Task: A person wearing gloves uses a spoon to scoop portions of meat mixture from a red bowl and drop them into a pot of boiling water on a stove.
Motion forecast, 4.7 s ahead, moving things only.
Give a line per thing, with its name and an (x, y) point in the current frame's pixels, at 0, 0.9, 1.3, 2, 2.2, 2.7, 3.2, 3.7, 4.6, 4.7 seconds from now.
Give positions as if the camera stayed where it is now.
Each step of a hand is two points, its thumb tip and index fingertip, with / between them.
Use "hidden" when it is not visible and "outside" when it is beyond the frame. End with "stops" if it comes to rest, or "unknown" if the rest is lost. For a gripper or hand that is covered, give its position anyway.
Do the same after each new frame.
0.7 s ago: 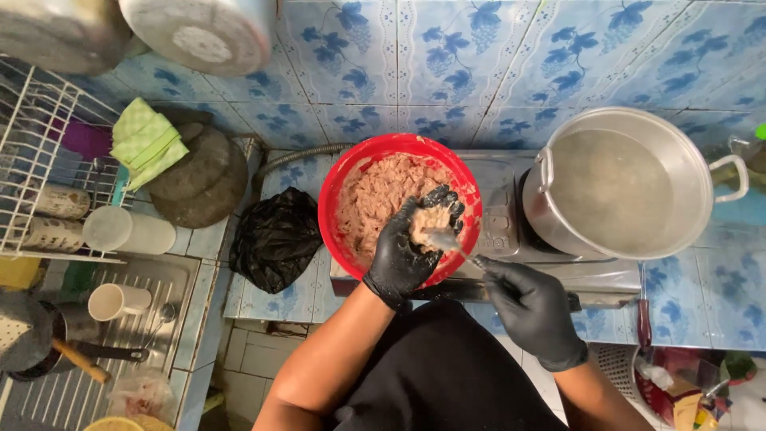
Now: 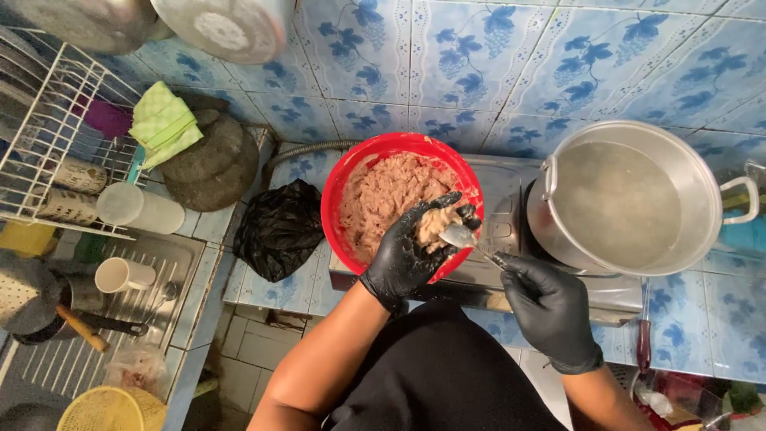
metal spoon: (479, 248) (474, 231) (454, 260) (457, 253) (475, 234) (458, 257) (470, 222) (445, 242) (472, 215) (460, 231)
lump of meat mixture: (436, 226) (417, 222) (414, 219) (428, 225) (427, 227) (422, 220) (426, 214) (417, 218) stops
left hand: (427, 201)/(461, 195) (404, 209)/(426, 185) (391, 187)/(422, 179) (408, 198)/(441, 189) (418, 198)/(435, 180) (390, 211)/(421, 197) (403, 188)/(441, 175) (392, 183)/(440, 174) (377, 187)/(439, 165) (370, 189)/(443, 167)
right hand: (505, 277)/(502, 261) (500, 264)/(495, 245) (487, 282)/(479, 271) (485, 278)/(477, 258) (504, 265)/(494, 246) (491, 286)/(481, 266) (491, 250)/(483, 226) (468, 268)/(464, 249) (498, 253)/(489, 228) (478, 264)/(468, 239)

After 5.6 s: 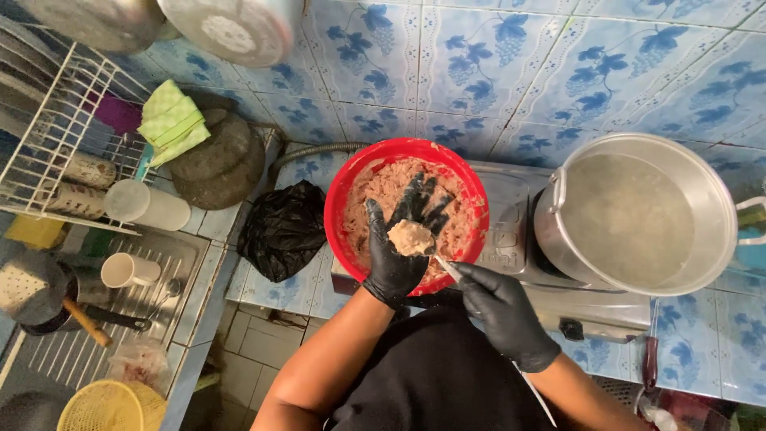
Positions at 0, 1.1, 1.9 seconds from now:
left hand: (371, 202)/(421, 177) (387, 190)/(441, 181) (395, 199)/(439, 186)
right hand: (462, 287)/(449, 265) (475, 293)/(461, 273) (472, 290)/(467, 274)

